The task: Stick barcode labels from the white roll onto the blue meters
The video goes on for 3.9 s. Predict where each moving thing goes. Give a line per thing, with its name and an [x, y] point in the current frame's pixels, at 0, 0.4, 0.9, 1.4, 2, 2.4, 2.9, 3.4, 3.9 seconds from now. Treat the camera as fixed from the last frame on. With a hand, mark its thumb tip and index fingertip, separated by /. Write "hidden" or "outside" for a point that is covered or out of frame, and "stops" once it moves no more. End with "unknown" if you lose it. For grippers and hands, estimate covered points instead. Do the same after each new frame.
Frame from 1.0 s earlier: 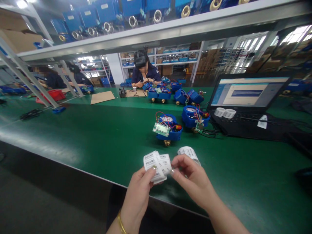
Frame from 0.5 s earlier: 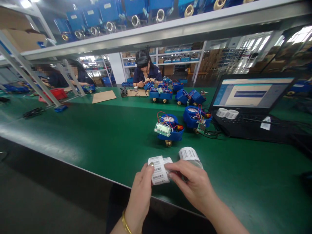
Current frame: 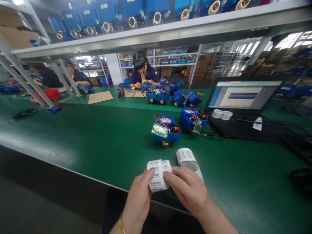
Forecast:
tightly coiled barcode label roll: [159, 175] [155, 171] [146, 162] [150, 160] stops
single barcode label: hidden hidden [171, 157] [171, 138] [167, 135] [167, 135] [167, 134] [166, 134] hidden
left hand: [156, 168]/[160, 167] [152, 166]/[155, 163] [150, 165]/[145, 169] [155, 133]/[158, 120] [158, 126]/[154, 117] [159, 127]/[156, 118] [159, 128]/[156, 118] [160, 129]/[156, 119] [163, 131]/[158, 120]
right hand: [172, 179]/[162, 176] [169, 178]/[162, 179] [176, 156]/[176, 159] [176, 139]/[174, 140] [172, 136]/[172, 137] [173, 136]/[172, 136] [173, 136]/[172, 136] [171, 134]/[172, 136] [168, 133]/[177, 135]

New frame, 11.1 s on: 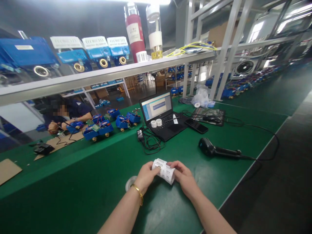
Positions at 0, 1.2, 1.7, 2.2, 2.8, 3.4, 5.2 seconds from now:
loosely curled barcode label strip: [164, 171] [162, 166] [163, 164] [160, 168] [164, 164] [157, 170] [146, 177]
left hand: [161, 169]/[161, 167] [160, 168]/[158, 163] [157, 164]/[156, 161] [157, 166]/[157, 163] [156, 169]/[157, 166] [154, 169]/[156, 164] [144, 174]/[146, 167]
right hand: [172, 170]/[172, 169] [171, 169]/[168, 170] [171, 170]/[170, 168] [167, 176]/[163, 170] [178, 160]/[170, 157] [163, 181]/[160, 177] unknown

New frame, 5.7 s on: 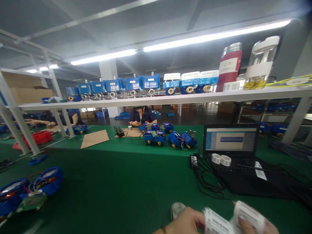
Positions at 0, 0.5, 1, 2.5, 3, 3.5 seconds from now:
loosely curled barcode label strip: [234, 220] [217, 220] [213, 216] outside outside outside
left hand: outside [203, 199]/[202, 193] [218, 218]/[221, 216] outside outside [201, 220]/[198, 216]

